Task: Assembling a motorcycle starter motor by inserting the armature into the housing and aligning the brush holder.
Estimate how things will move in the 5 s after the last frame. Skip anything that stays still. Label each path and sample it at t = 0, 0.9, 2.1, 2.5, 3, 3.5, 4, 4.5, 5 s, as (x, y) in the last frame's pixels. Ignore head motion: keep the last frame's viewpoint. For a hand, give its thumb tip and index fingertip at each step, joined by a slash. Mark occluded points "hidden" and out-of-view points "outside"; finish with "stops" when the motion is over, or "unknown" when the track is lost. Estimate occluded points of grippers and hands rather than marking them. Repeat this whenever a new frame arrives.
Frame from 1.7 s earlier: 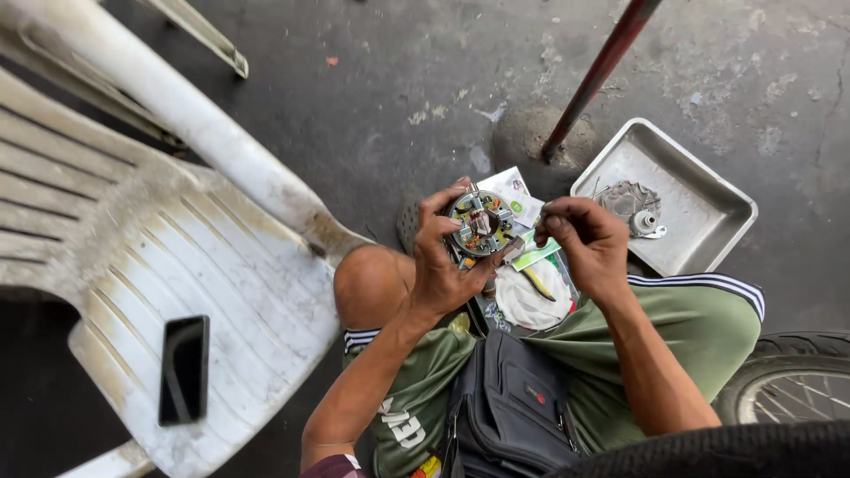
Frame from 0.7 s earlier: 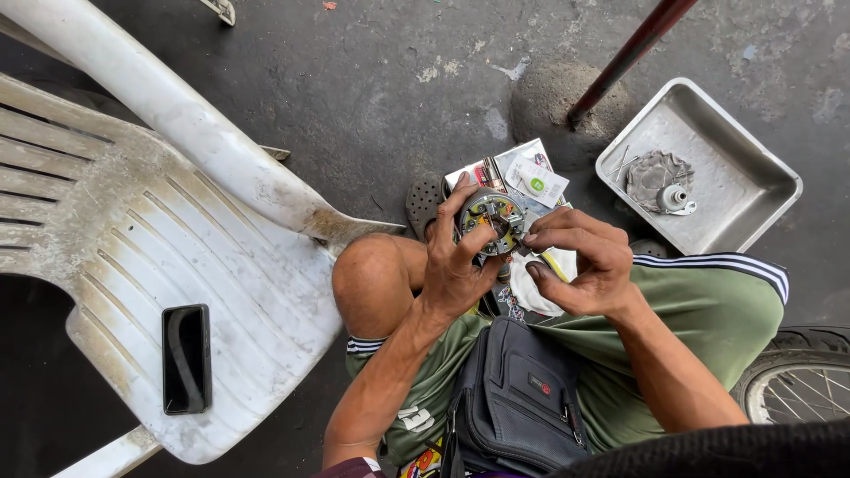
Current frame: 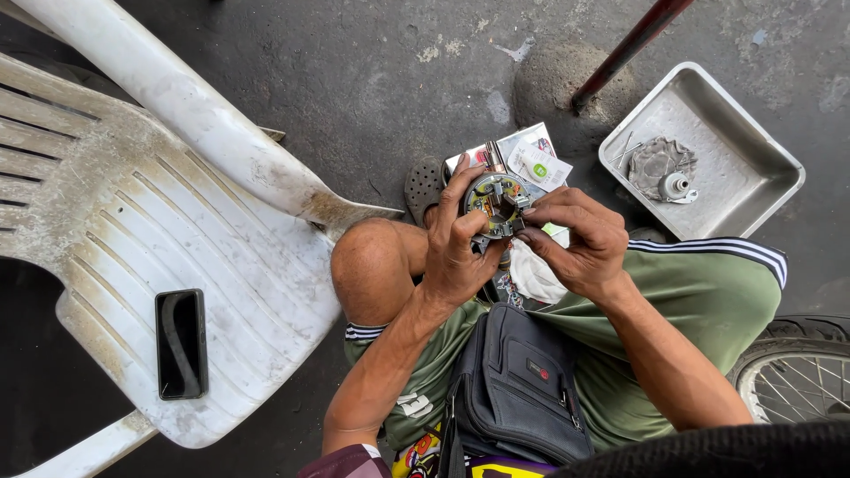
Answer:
left hand: (517, 225)/(486, 229) (518, 229)/(508, 222) (514, 230)/(515, 220) (513, 228)/(508, 222) (513, 228)/(504, 224) (507, 229)/(498, 225) (514, 233)/(496, 231) (507, 231)/(494, 233) (500, 230)/(489, 229)
right hand: (522, 229)/(526, 214) (526, 228)/(519, 225) (534, 226)/(523, 230) (528, 225)/(519, 230) (525, 224)/(516, 227) (507, 238)/(511, 231) (504, 243)/(525, 187) (502, 243)/(521, 188) (497, 238)/(516, 182)

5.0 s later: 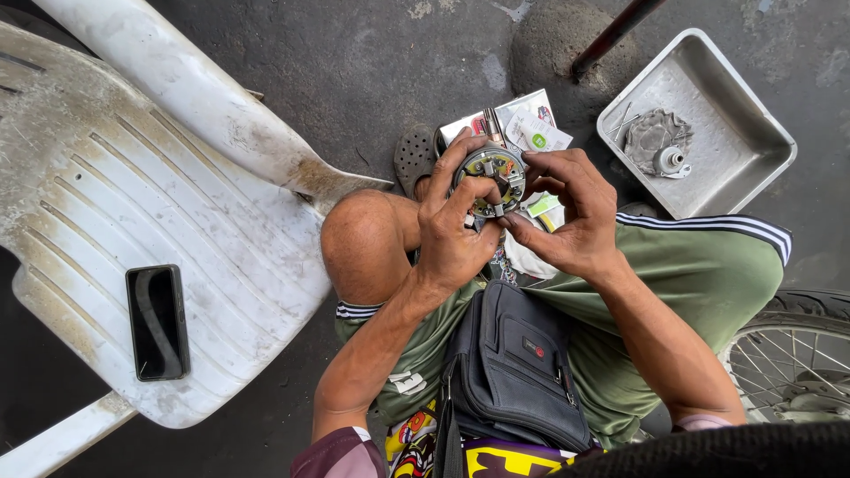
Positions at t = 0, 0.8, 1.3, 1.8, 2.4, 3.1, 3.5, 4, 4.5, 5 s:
left hand: (504, 205)/(494, 205) (502, 210)/(499, 206) (497, 205)/(494, 202) (501, 205)/(497, 198) (503, 204)/(497, 202) (511, 197)/(495, 202) (500, 190)/(485, 193) (496, 197)/(492, 188) stops
right hand: (503, 214)/(525, 153) (494, 224)/(526, 157) (499, 214)/(503, 206) (501, 208)/(507, 210) (502, 211)/(509, 208) (528, 202)/(523, 184) (540, 216)/(522, 196) (503, 222)/(508, 214) (495, 219)/(499, 218) (489, 215)/(494, 216)

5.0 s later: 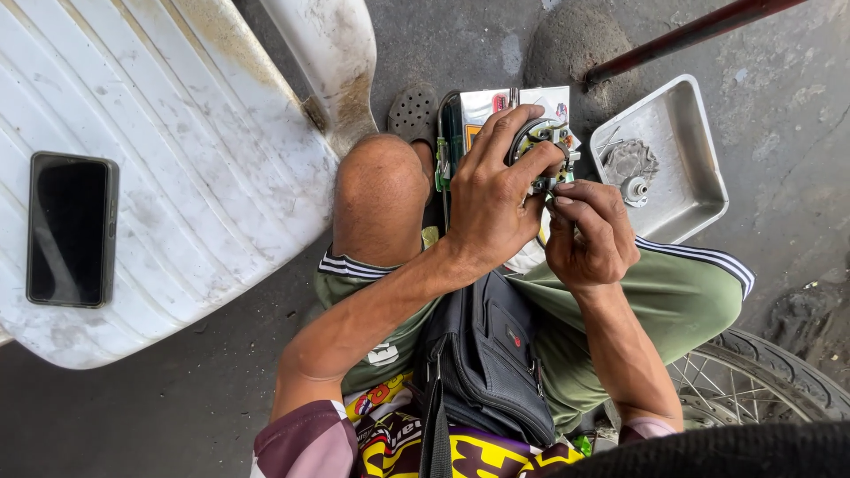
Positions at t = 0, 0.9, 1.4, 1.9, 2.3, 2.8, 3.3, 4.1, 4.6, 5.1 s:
silver starter motor housing with brush holder: (539, 155) (526, 150) (536, 165) (538, 177) (538, 175) (538, 177) (536, 171) (571, 192) (584, 189) (661, 195)
left hand: (537, 181)/(553, 168) (513, 181)/(556, 158) (517, 194)/(547, 175) (531, 206)/(549, 185) (532, 207)/(543, 187) (542, 208)/(544, 187) (539, 207)/(545, 181) (587, 228)/(557, 176) (581, 223)/(560, 183) (615, 235)/(639, 209)
right hand: (554, 198)/(556, 200) (561, 190)/(554, 188) (558, 190)/(549, 188) (563, 193)/(546, 190) (561, 197)/(548, 196) (556, 197)/(551, 197) (557, 194)/(552, 187) (549, 247)/(588, 134) (542, 228)/(598, 141) (594, 215)/(687, 154)

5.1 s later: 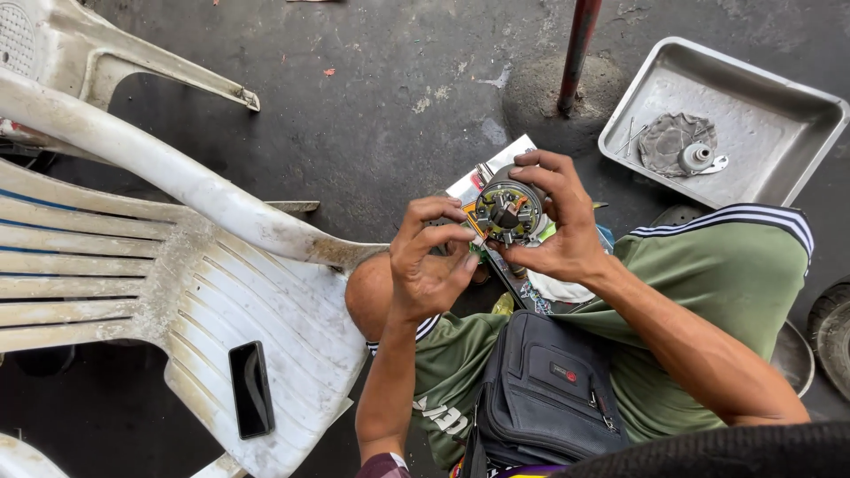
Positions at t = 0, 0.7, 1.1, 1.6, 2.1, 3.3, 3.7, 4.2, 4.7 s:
silver starter motor housing with brush holder: (509, 208) (514, 199) (504, 197) (500, 202) (507, 200) (548, 186) (548, 186) (535, 181) (535, 182)
left hand: (480, 255)/(476, 231) (511, 205)/(514, 202) (498, 208)/(497, 205) (491, 213)/(491, 210) (498, 220)/(495, 216) (524, 235)/(517, 227) (525, 235)/(518, 226) (514, 213)/(506, 209) (511, 218)/(507, 206)
right hand: (489, 243)/(515, 171) (501, 226)/(524, 162) (495, 224)/(509, 164) (492, 225)/(505, 170) (491, 229)/(507, 176) (520, 212)/(558, 206) (518, 213)/(558, 205) (504, 214)/(536, 167) (507, 217)/(538, 176)

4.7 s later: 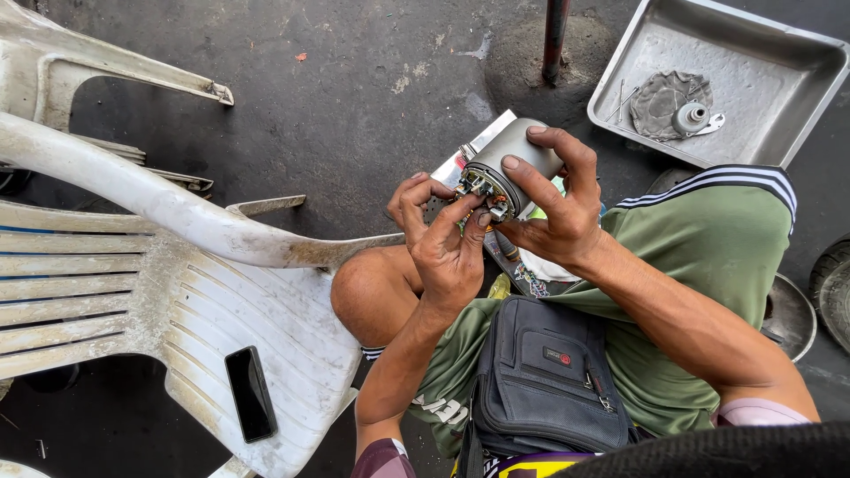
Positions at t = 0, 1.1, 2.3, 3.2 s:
silver starter motor housing with brush holder: (510, 169) (511, 173) (490, 183) (493, 177)
right hand: (485, 206)/(512, 162) (487, 212)/(515, 175) (471, 215)/(492, 156) (477, 204)/(483, 157)

